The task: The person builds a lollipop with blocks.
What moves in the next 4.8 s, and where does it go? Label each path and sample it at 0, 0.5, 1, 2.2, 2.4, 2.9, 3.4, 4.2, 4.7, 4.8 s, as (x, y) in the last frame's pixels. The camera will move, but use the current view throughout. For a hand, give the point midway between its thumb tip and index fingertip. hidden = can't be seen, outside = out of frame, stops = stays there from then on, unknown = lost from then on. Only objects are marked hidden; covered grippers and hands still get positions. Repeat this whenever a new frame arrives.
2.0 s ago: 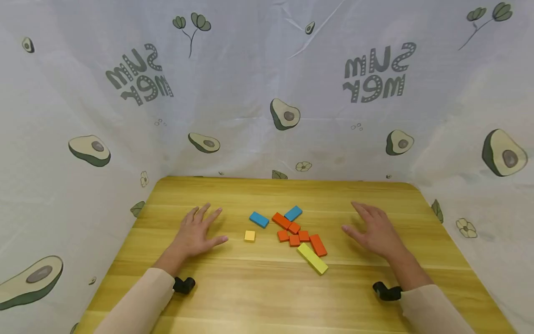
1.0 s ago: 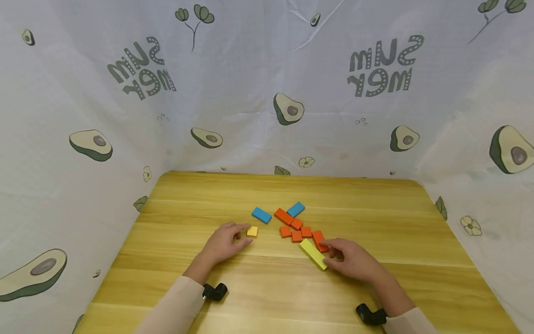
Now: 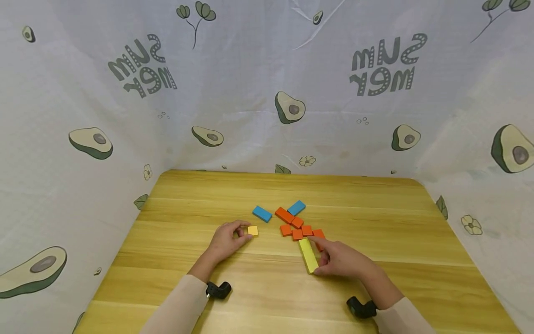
long yellow block: (309, 255) (307, 256) (295, 263) (275, 263) stops
small yellow square block: (253, 230) (253, 231) (254, 231) (254, 231) (259, 232) (274, 239) stops
left hand: (261, 233) (261, 233) (261, 233) (261, 234) (266, 235) (280, 241) (282, 240) (283, 240) (288, 252) (288, 252)
right hand: (319, 257) (317, 258) (306, 265) (286, 265) stops

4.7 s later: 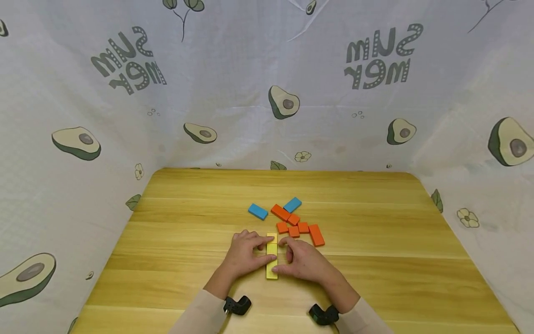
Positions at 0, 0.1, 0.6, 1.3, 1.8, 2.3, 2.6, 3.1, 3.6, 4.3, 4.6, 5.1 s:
orange rectangular block: (316, 235) (316, 235) (315, 233) (318, 232) (321, 225) (286, 234) (278, 236) (276, 229) stops
right hand: (285, 262) (285, 261) (313, 237) (331, 242) (335, 234) (303, 241) (295, 243) (291, 230) stops

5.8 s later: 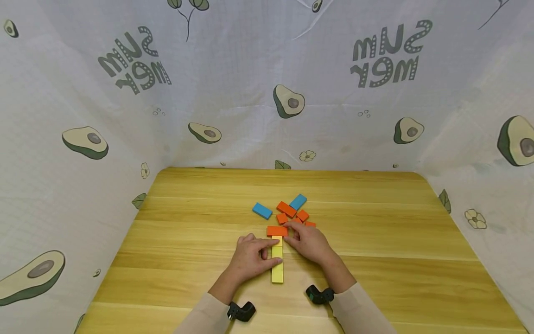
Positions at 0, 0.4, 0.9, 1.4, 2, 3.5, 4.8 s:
small orange square block: (282, 219) (282, 219) (282, 219) (282, 219) (281, 219) (269, 221) (272, 221)
right hand: (294, 234) (294, 235) (295, 235) (298, 221) (293, 220) (279, 221) (283, 219)

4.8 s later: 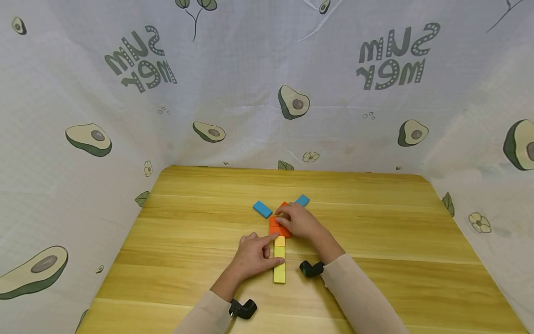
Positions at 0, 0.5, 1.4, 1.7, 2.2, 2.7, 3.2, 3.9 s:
small orange square block: hidden (299, 224) (298, 223) (298, 222) (293, 218) (286, 220) stops
right hand: (286, 219) (307, 216) (311, 230) (310, 228) (303, 222) (297, 221) stops

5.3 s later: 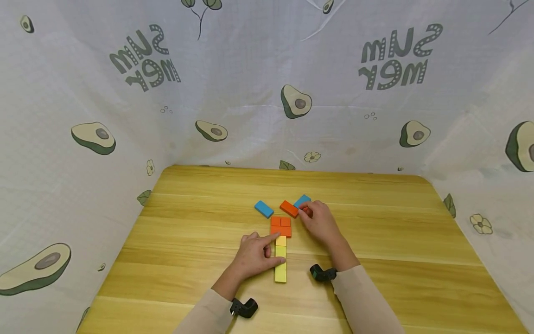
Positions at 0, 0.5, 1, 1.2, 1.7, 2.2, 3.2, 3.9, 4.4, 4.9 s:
blue rectangular block: (302, 200) (302, 201) (304, 201) (304, 201) (305, 201) (300, 215) (297, 218) stops
right hand: (308, 213) (316, 202) (317, 201) (317, 202) (318, 204) (312, 219) stops

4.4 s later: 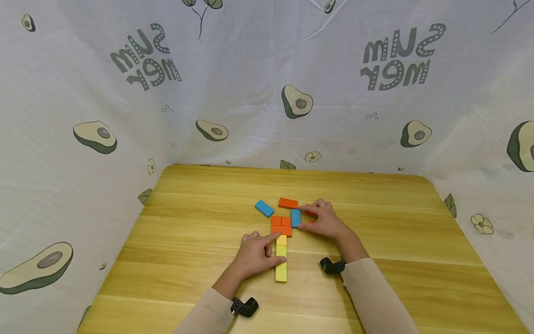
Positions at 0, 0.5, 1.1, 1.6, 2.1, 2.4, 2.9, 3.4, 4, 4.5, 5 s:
blue rectangular block: (264, 208) (264, 208) (264, 208) (264, 208) (264, 208) (264, 208) (259, 208) (263, 216) stops
left hand: (294, 247) (294, 247) (294, 247) (294, 246) (278, 219) (274, 206) (269, 207) (271, 212) stops

